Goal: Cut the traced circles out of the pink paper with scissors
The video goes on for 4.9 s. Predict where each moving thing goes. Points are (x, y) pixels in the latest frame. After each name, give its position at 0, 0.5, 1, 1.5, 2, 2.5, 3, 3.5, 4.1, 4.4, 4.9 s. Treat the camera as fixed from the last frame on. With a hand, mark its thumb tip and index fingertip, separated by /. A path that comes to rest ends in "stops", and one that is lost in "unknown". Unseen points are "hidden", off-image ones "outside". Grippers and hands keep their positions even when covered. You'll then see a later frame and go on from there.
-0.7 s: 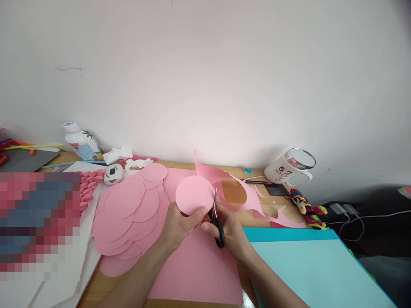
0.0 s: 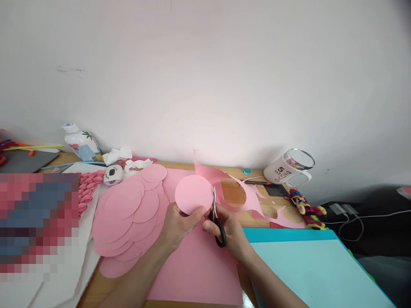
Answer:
black-handled scissors: (216, 220) (217, 219) (217, 220) (217, 220) (218, 219) (242, 224) (246, 196) (255, 206) (236, 214) (208, 232) (211, 232)
pink paper circle: (194, 194) (195, 192) (195, 194) (196, 194) (196, 193) (167, 183) (149, 179) (149, 179) (149, 179) hidden hidden
pink paper sheet with cut-out holes: (220, 186) (220, 186) (220, 186) (220, 186) (220, 186) (220, 186) (216, 188) (198, 185) (179, 165) (171, 167) (180, 188)
left hand: (203, 210)/(199, 217) (202, 207)/(192, 224) (205, 209)/(196, 220) (205, 209)/(195, 220) (203, 208)/(192, 220) (183, 192)/(185, 207) (192, 199)/(179, 182) (179, 192)/(177, 197) (178, 189)/(177, 189) (181, 189)/(178, 182) (185, 200)/(191, 197)
right hand: (202, 224)/(207, 221) (201, 221)/(210, 225) (202, 225)/(209, 219) (203, 223)/(207, 219) (203, 220)/(210, 222) (229, 209)/(238, 213) (245, 196)/(241, 195) (244, 197)/(251, 200) (220, 208)/(226, 202) (198, 254)/(195, 238) (199, 255)/(195, 229)

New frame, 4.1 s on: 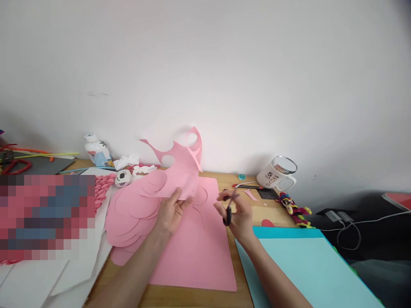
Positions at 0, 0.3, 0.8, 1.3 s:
black-handled scissors: (229, 209) (206, 223) (208, 221) (209, 218)
pink paper sheet with cut-out holes: (182, 169) (175, 170) (182, 188) (186, 192)
left hand: (180, 190)/(179, 189) (183, 187)/(181, 182) (187, 196)/(192, 195) (193, 199)/(199, 221)
right hand: (216, 204)/(221, 199) (197, 239)/(195, 229) (198, 236)/(195, 220) (198, 221)/(201, 220)

